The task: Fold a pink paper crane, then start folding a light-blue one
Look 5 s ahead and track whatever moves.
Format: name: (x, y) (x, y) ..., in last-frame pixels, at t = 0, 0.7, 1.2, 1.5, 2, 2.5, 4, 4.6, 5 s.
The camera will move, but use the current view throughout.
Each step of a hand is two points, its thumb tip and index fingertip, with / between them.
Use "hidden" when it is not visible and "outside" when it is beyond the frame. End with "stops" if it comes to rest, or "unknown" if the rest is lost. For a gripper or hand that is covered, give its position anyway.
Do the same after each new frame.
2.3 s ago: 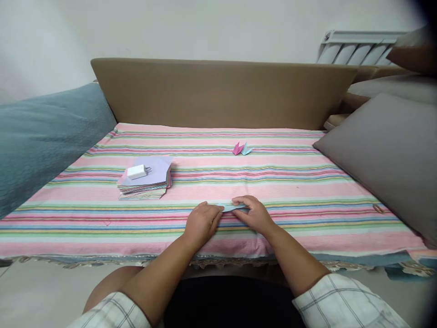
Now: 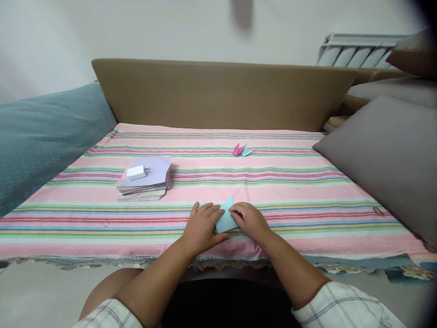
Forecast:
left hand: (227, 238)/(226, 212) (221, 236)/(220, 216) (217, 225)/(222, 214) (220, 222)/(222, 215) (214, 220)/(221, 212) (217, 214)/(216, 217) (220, 208)/(216, 214) (213, 208)/(215, 210) (215, 212)/(223, 206)
right hand: (233, 213)/(228, 211) (235, 229)/(226, 213) (234, 223)/(225, 212) (227, 223)/(224, 213) (232, 220)/(224, 213) (230, 215)/(226, 213) (225, 205)/(232, 216) (224, 203)/(232, 213) (222, 206)/(230, 211)

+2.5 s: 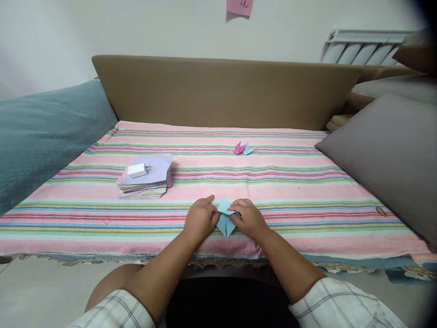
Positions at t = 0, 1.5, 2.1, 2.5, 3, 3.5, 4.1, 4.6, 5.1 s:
left hand: (217, 213)/(217, 216) (220, 207)/(217, 213) (213, 207)/(215, 209) (215, 211)/(224, 205) (214, 214)/(220, 203) (215, 214)/(222, 202) (220, 211)/(221, 204) (223, 218)/(220, 199) (223, 217)/(220, 199)
right hand: (230, 214)/(227, 212) (226, 204)/(233, 215) (225, 202)/(232, 212) (223, 205)/(231, 211) (221, 208)/(230, 210) (223, 203)/(230, 209) (225, 201)/(230, 210) stops

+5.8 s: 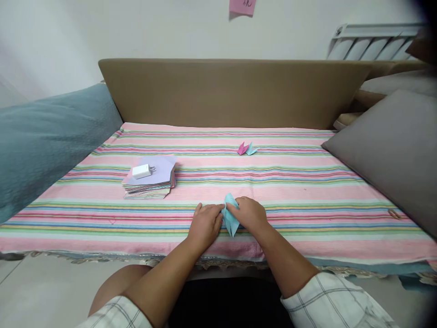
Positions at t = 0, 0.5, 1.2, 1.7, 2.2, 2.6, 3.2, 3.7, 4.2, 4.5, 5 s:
left hand: (220, 216)/(226, 208) (220, 216)/(226, 207) (224, 221)/(226, 208) (226, 224)/(227, 208) stops
right hand: (228, 203)/(235, 210) (228, 220)/(231, 206) (231, 231)/(229, 195) (232, 234)/(230, 196) (231, 233)/(229, 196) (233, 215)/(229, 204) (234, 205)/(237, 211) (231, 199)/(232, 204) (230, 195)/(227, 198) (229, 199)/(226, 193) (228, 196)/(228, 195)

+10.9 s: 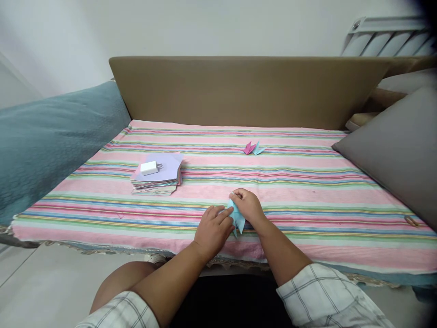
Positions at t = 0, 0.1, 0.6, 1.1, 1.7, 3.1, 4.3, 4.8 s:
left hand: (233, 226)/(234, 221) (233, 226)/(237, 216) (233, 225)/(238, 215) (231, 229)/(240, 222) (231, 233)/(242, 231) (223, 232)/(239, 235) (237, 233)/(234, 218) (236, 233)/(239, 213)
right hand: (231, 194)/(231, 198) (231, 194)/(231, 198) (243, 197)/(237, 196) (245, 217)/(244, 211) (243, 215)/(241, 210) (241, 222)/(240, 209) (239, 225)/(236, 207) (241, 215)/(235, 204)

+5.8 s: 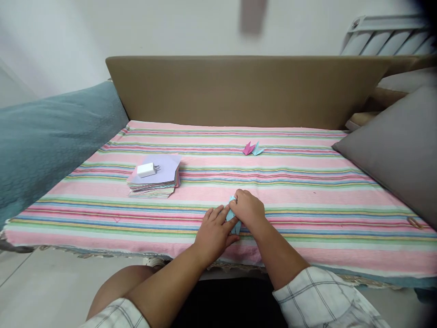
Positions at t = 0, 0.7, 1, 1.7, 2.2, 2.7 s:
right hand: (235, 201)/(236, 200) (238, 191)/(237, 198) (236, 198)/(236, 207) (233, 199)/(236, 208) stops

